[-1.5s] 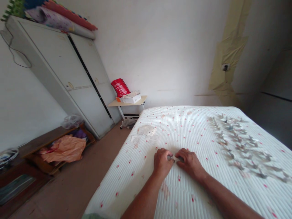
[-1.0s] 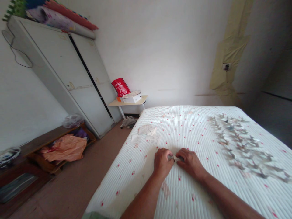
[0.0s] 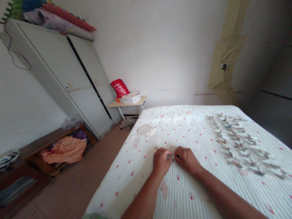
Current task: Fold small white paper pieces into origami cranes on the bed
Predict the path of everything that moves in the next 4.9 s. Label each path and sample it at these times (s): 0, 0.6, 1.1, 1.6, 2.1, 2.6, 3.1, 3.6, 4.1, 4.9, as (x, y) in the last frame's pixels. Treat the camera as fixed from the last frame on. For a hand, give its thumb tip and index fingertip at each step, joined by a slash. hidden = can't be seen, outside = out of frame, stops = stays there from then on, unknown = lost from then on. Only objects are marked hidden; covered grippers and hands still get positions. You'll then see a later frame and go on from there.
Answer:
left hand: (168, 159)/(171, 156) (168, 159)/(171, 158) (169, 158)/(170, 155) (168, 157)/(171, 157) (171, 160)/(174, 162) (171, 161)/(174, 162) (170, 159)/(171, 161) (170, 158)/(171, 160) stops

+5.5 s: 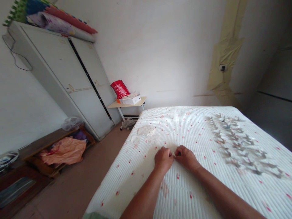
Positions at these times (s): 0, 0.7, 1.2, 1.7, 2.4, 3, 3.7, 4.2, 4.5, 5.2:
right hand: (178, 156)/(177, 156) (180, 157)/(177, 157) (179, 157)/(177, 157) (176, 156)/(177, 156) (178, 156)/(177, 156) (178, 155)/(177, 156) (181, 156)/(179, 157) (183, 160)/(176, 156) (182, 160)/(176, 158) (180, 158)/(178, 160)

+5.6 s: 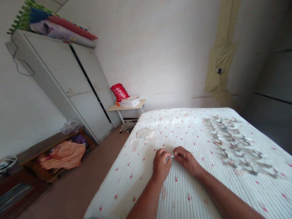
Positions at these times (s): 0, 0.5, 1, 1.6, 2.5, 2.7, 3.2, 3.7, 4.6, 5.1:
left hand: (168, 160)/(171, 158) (168, 155)/(169, 156) (168, 157)/(168, 159) (169, 157)/(169, 158) (171, 156)/(170, 157) (170, 157)/(169, 158) (170, 158)/(170, 151) stops
right hand: (176, 156)/(177, 159) (177, 156)/(177, 155) (176, 158)/(173, 156) (175, 159)/(172, 158) (176, 158)/(176, 158) (175, 158)/(176, 157) (174, 155)/(177, 155) (174, 157)/(174, 154) stops

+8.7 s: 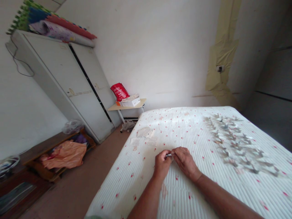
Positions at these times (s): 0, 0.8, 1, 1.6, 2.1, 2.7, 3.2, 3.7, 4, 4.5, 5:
left hand: (170, 157)/(173, 155) (168, 156)/(171, 151) (169, 155)/(172, 152) (170, 155)/(172, 155) (170, 158)/(174, 155) (171, 155)/(172, 155) (170, 155)/(172, 155) (172, 155)/(173, 158) (171, 155)/(172, 159) (172, 158)/(173, 161) (171, 157)/(174, 158)

